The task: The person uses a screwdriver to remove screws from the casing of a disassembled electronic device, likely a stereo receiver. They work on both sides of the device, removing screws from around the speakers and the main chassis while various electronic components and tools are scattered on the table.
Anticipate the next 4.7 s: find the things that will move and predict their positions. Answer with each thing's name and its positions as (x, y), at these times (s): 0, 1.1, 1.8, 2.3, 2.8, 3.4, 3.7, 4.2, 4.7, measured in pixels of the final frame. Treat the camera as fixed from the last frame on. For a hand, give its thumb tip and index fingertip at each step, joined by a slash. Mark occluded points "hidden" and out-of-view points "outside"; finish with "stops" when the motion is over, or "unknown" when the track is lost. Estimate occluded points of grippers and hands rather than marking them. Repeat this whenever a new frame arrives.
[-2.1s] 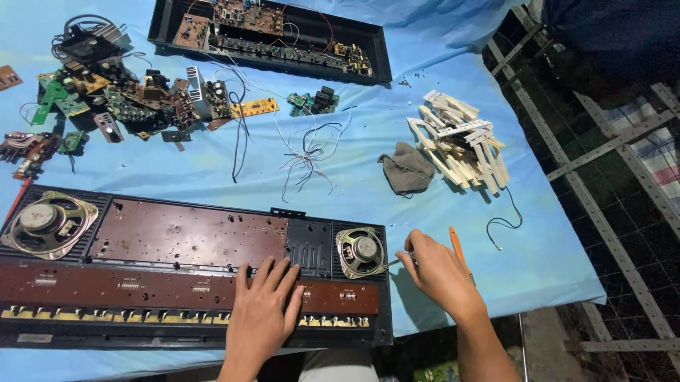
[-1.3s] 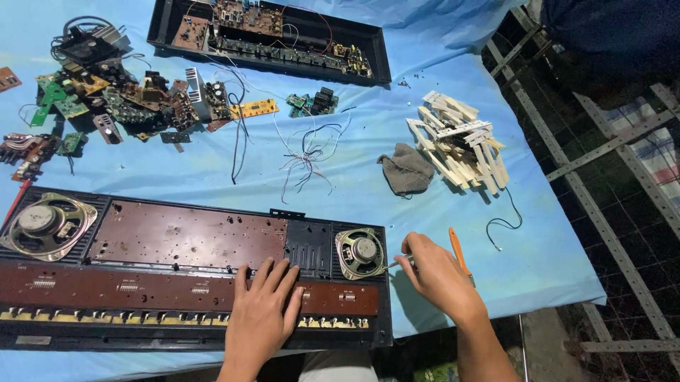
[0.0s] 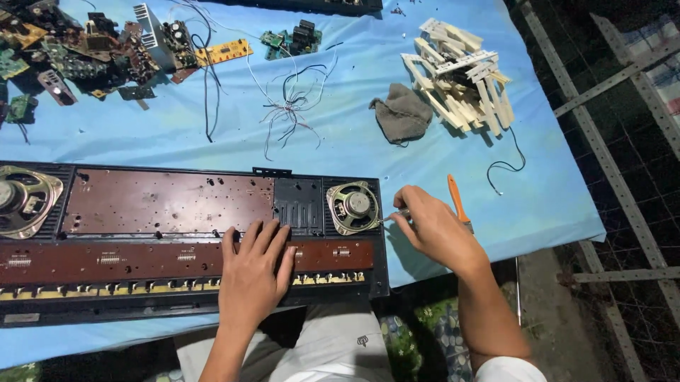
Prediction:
screwdriver with clear handle: (402, 214) (396, 241) (399, 241) (394, 241) (387, 221) (372, 161) (370, 161) (395, 164) (389, 172)
right hand: (393, 218)/(400, 210) (385, 223)/(386, 214) (382, 224)/(386, 219) (384, 221)/(385, 221) (382, 225)/(379, 225) (357, 148)/(358, 151) (357, 148)/(358, 149) (390, 151)/(397, 147) (389, 166)/(394, 160)

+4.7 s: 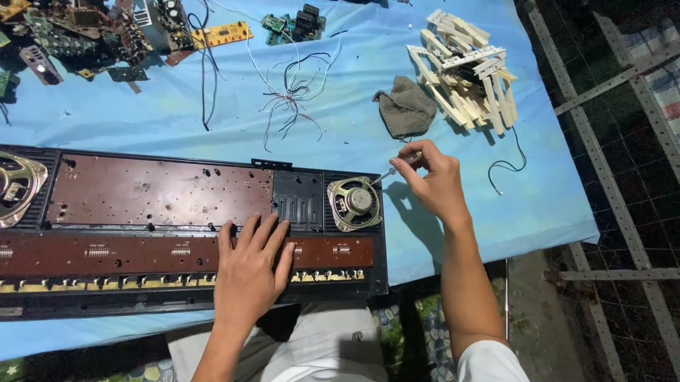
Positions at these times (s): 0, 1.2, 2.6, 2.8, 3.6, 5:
screwdriver with clear handle: (395, 169) (390, 167) (372, 180) (373, 178) (389, 169) (386, 168)
right hand: (394, 162)/(400, 156) (383, 160)/(400, 159) (372, 144)/(364, 164) (376, 138)/(375, 164) (384, 162)/(390, 157) (418, 135)/(393, 145)

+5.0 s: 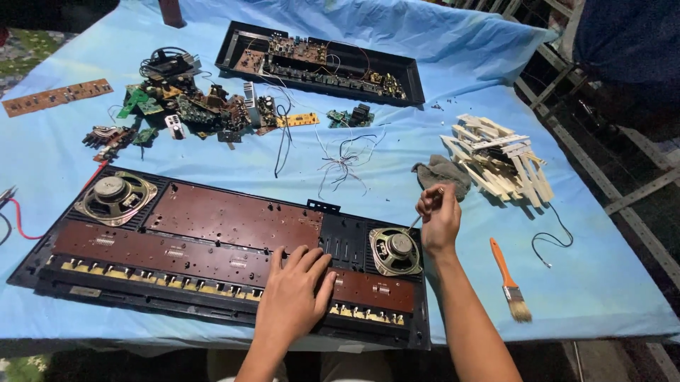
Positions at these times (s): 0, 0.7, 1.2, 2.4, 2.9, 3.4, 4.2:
right hand: (453, 185)/(430, 194) (448, 185)/(439, 197) (453, 187)/(430, 188) (449, 187)/(426, 190) (447, 188)/(442, 197) (433, 189)/(435, 177) (431, 203)/(443, 187)

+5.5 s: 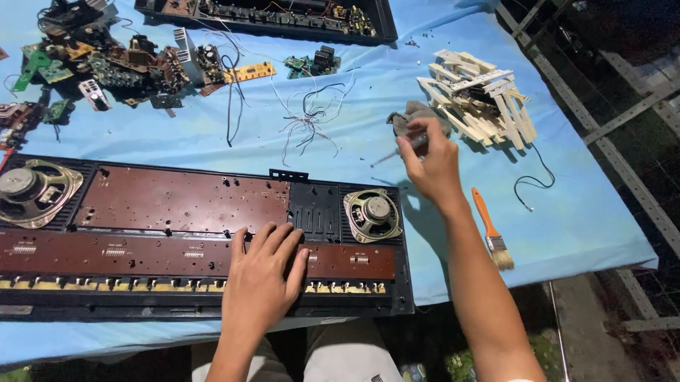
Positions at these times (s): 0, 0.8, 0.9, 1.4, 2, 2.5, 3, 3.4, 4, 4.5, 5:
screwdriver with clear handle: (402, 150) (403, 149) (403, 151) (374, 177) (367, 177) (361, 180) (353, 186) stops
right hand: (399, 141)/(409, 129) (403, 147)/(411, 133) (402, 147)/(413, 135) (366, 173)/(375, 156) (360, 171)/(366, 157) (354, 173)/(361, 168) (361, 159)/(376, 173) (371, 139)/(375, 162) (356, 141)/(357, 164) (356, 142)/(365, 170) (358, 147)/(360, 169)

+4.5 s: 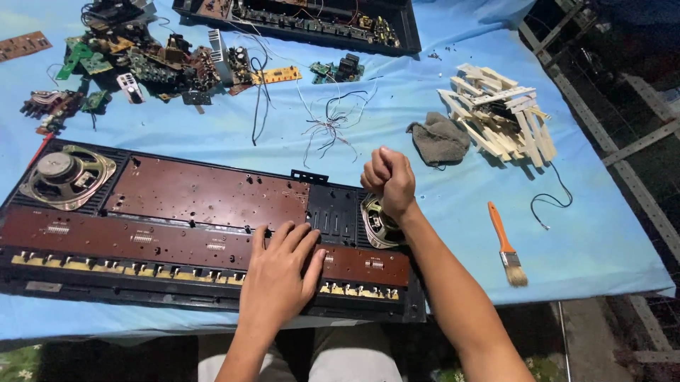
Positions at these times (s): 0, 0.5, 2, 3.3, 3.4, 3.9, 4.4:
screwdriver with clear handle: (373, 191) (375, 192) (379, 183) (379, 182) (380, 187) (373, 188) (383, 180)
right hand: (381, 150)/(388, 177) (383, 154)/(383, 177) (396, 144)/(388, 166) (404, 140)/(394, 165) (396, 146)/(399, 182) (373, 155)/(378, 182) (376, 161)/(395, 164)

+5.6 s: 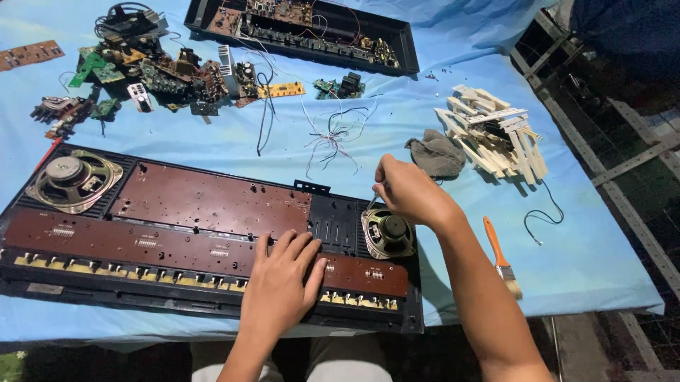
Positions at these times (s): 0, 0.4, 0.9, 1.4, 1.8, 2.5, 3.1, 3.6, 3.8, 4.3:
screwdriver with clear handle: (378, 193) (379, 195) (378, 195) (378, 196) (378, 196) (390, 187) (411, 170) (412, 170) (412, 173) (421, 180)
small dark screw: (367, 212) (367, 212) (367, 212) (367, 212) (367, 212) (369, 203) (384, 179) stops
right hand: (376, 187)/(382, 183) (377, 191)/(382, 185) (380, 195)/(380, 189) (379, 196)/(381, 189) (377, 196)/(379, 188) (388, 183)/(394, 178) (412, 166)/(419, 164) (414, 170)/(419, 165) (416, 172)/(420, 167) (424, 172)/(433, 175)

